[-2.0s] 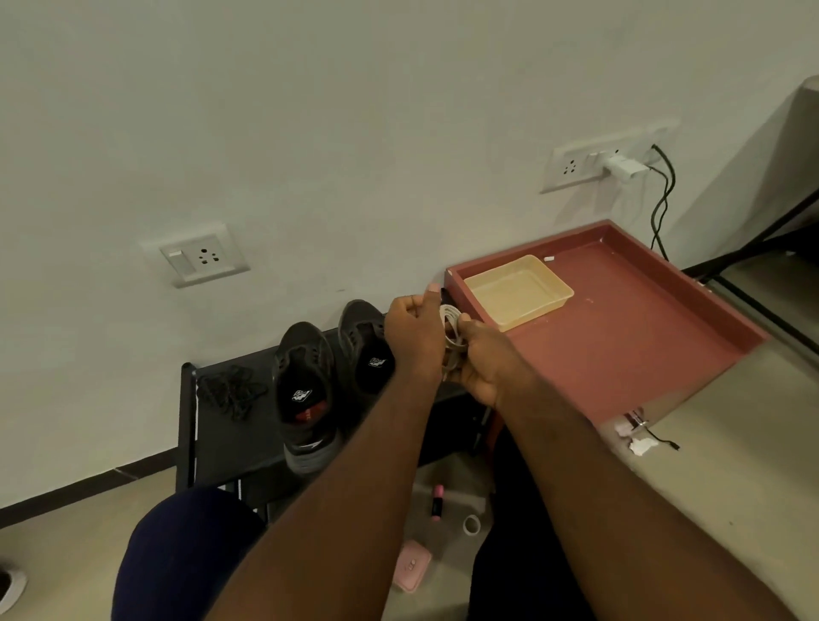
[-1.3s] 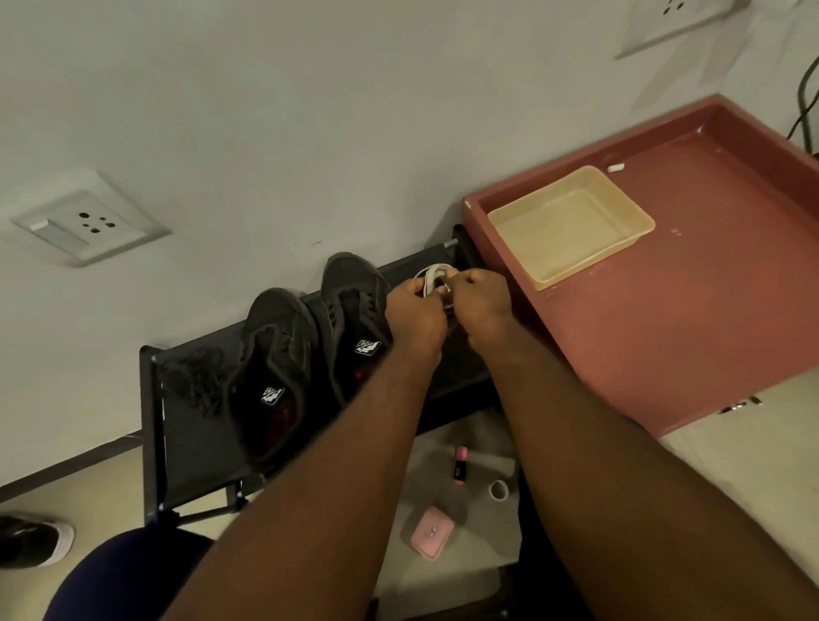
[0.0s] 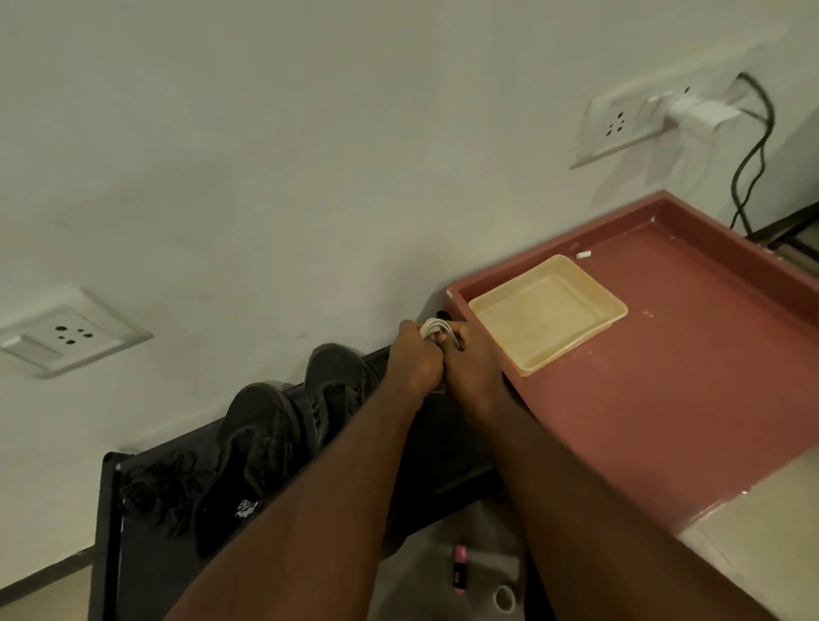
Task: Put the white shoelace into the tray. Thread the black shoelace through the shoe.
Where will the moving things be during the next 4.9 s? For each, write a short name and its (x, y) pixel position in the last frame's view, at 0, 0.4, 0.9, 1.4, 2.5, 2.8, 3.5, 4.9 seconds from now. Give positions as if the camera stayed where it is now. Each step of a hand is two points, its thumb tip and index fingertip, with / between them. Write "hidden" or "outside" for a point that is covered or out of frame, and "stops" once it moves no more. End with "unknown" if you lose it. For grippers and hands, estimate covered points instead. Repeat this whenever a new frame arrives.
white shoelace bundle: (438, 333) (533, 294) (509, 306) hidden (499, 322) stops
black shoelace: (170, 497) (170, 497) (170, 497) (170, 497) (170, 497) (170, 497) (170, 497) outside
left hand: (430, 335)/(429, 331) (523, 289)/(522, 297) (496, 302)/(492, 297) (480, 310)/(481, 304) (245, 459)/(248, 449) (234, 584)/(230, 543) (162, 570)/(171, 547) outside
right hand: (441, 333)/(433, 321) (540, 289)/(533, 285) (512, 305)/(508, 297) (492, 325)/(494, 318) (261, 483)/(250, 470) (252, 567)/(262, 501) (310, 571)/(311, 518) outside

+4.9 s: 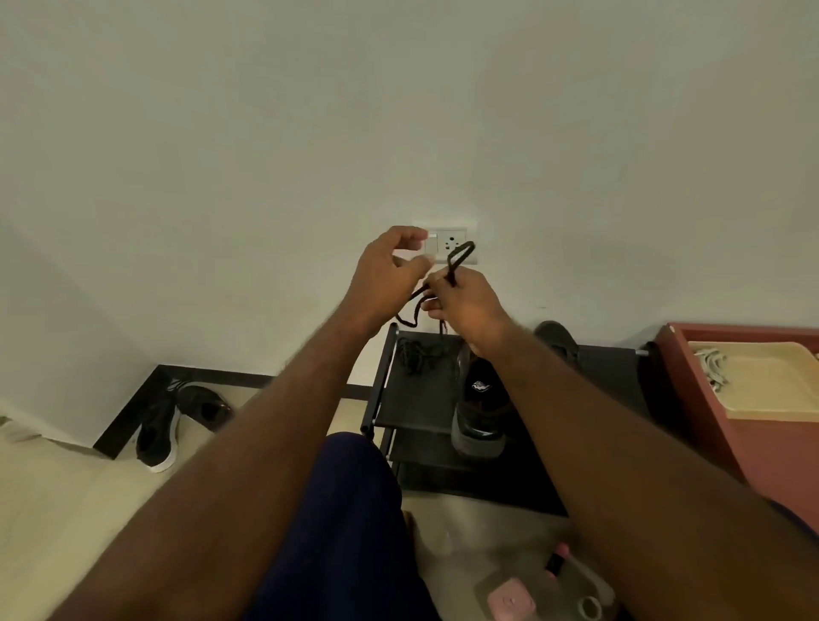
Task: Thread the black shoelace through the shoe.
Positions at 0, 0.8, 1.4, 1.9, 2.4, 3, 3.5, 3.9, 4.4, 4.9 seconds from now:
black shoelace: (435, 282) (616, 310) (678, 331) (574, 393) (584, 413) (607, 409) (632, 402) (619, 399) stops
black sneaker with grey sole: (557, 348) (557, 348) (557, 348) (557, 348) (557, 348) (557, 348) (551, 383) (551, 401) (542, 443) (550, 464)
left hand: (425, 263)/(426, 239) (519, 364)/(524, 380) (513, 372)/(499, 401) (590, 402)/(586, 415) (593, 414)/(581, 423) (568, 398)/(570, 396) (582, 441)/(566, 422) (548, 457)/(551, 451) (554, 472)/(541, 456) (539, 454)/(548, 416)
right hand: (433, 275)/(424, 287) (693, 268)/(668, 272) (710, 317)/(690, 324) (583, 417)/(578, 390) (590, 431)/(573, 409) (643, 417)/(631, 423) (643, 412)/(643, 397) (589, 403)/(600, 435) (567, 463)/(573, 473) (576, 474)/(590, 487)

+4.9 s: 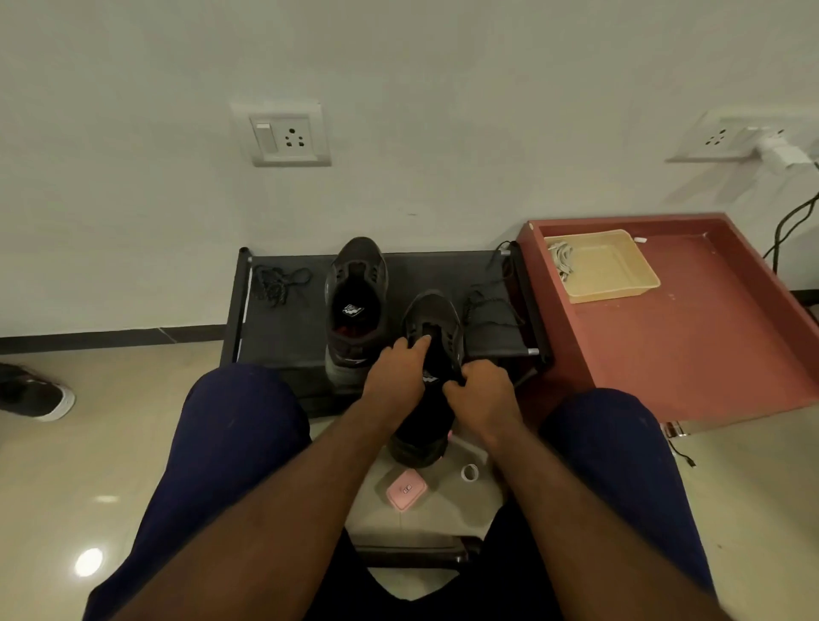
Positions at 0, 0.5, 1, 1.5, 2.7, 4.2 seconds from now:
right hand: (449, 384)/(462, 395) (465, 335)/(458, 331) (455, 335)/(452, 342) (450, 337)/(450, 345) (443, 341)/(441, 343) (426, 333)/(431, 327)

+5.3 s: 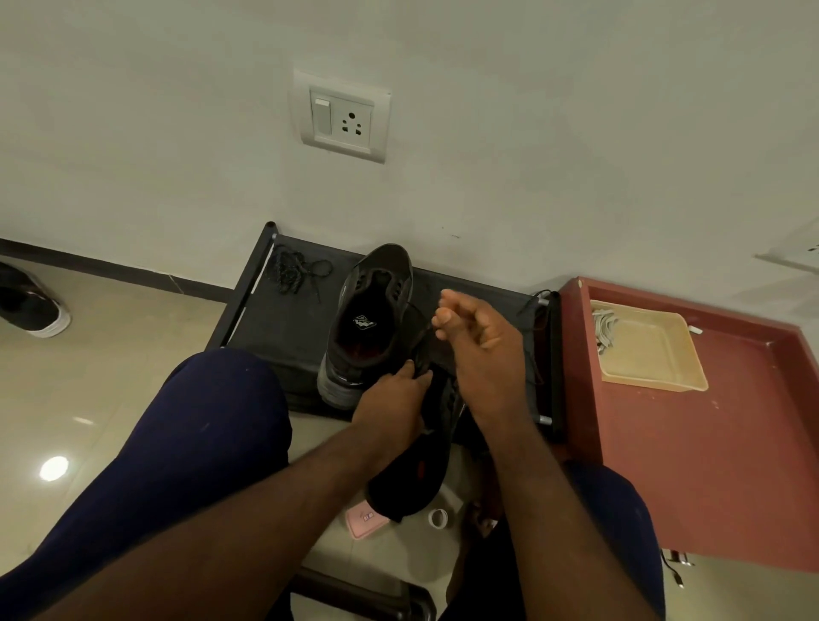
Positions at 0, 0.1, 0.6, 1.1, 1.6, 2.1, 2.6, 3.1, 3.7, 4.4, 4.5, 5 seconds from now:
black shoelace: (426, 333) (453, 375) (510, 357) (512, 357) (505, 357) (499, 355) (487, 348) (465, 337) (471, 330) (483, 342) (454, 338) (471, 329)
black sneaker with grey sole: (424, 433) (426, 422) (433, 408) (432, 405) (426, 400) (426, 398) stops
left hand: (416, 407)/(432, 368) (415, 399)/(431, 370) (430, 341)/(411, 362) (431, 279)/(435, 288) (410, 340)/(392, 337) (406, 205)/(415, 221) (431, 321)/(416, 320) (383, 201)/(399, 214) (428, 309)/(430, 306) (425, 315)/(415, 312) (436, 315)/(422, 312) (430, 233)/(439, 244)
right hand: (444, 314)/(443, 295) (463, 344)/(465, 337) (444, 417)/(452, 398) (450, 409)/(447, 384) (452, 399)/(451, 387) (444, 399)/(449, 389) (443, 385)/(450, 367) (453, 377)/(453, 367) (494, 342)/(493, 335) (518, 302)/(509, 291) (451, 346)/(452, 348) (514, 284)/(506, 275)

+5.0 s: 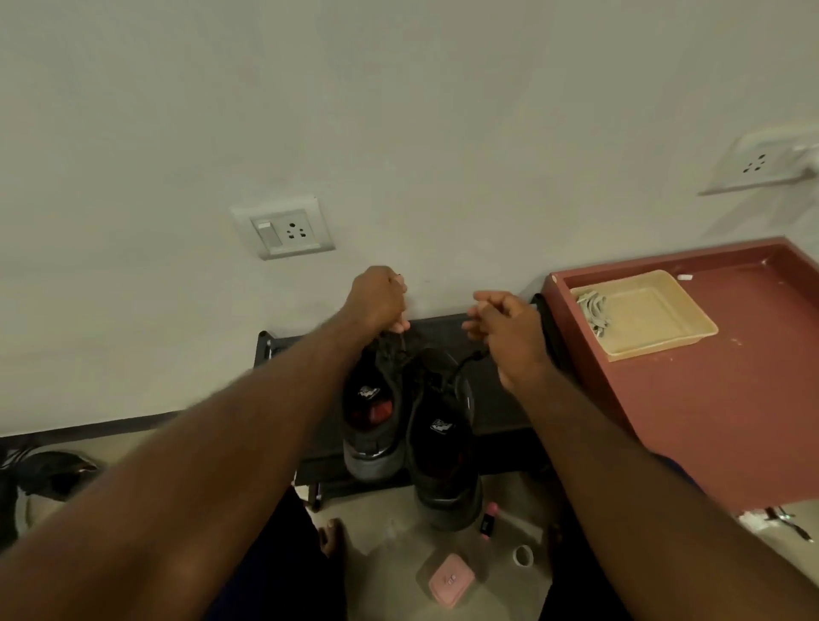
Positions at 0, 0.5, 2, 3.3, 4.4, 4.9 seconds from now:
black shoelace: (461, 364) (456, 252) (510, 347) (432, 227) (408, 157) (425, 106)
left hand: (392, 293)/(403, 300) (310, 23)/(284, 65) (486, 357)/(481, 356) outside outside unknown
right hand: (482, 309)/(472, 304) (506, 52)/(500, 52) (524, 355)/(511, 354) outside/(414, 62) outside outside/(442, 16)

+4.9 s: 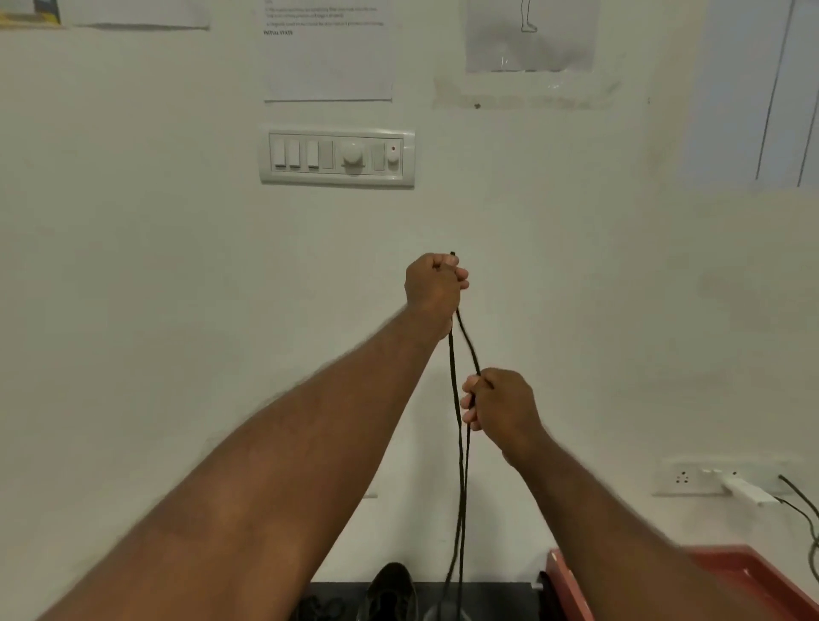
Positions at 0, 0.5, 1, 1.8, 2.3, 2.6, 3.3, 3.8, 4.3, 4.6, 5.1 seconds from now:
black shoelace: (463, 442) (468, 430) (469, 419) (461, 385) (489, 479) (483, 552) outside outside outside outside (499, 592)
black sneaker with grey sole: (445, 613) hidden hidden (447, 570) outside outside outside outside outside outside outside
left hand: (445, 265)/(456, 265) (457, 240)/(470, 244) (467, 234)/(479, 231) (459, 226)/(469, 224) (416, 343)/(421, 346) (417, 520)/(433, 518) outside outside outside outside outside
right hand: (487, 398)/(470, 410) (487, 365)/(475, 373) (477, 337)/(469, 349) (475, 351)/(468, 364) (514, 415)/(505, 413) (514, 523)/(510, 530) outside outside outside outside outside

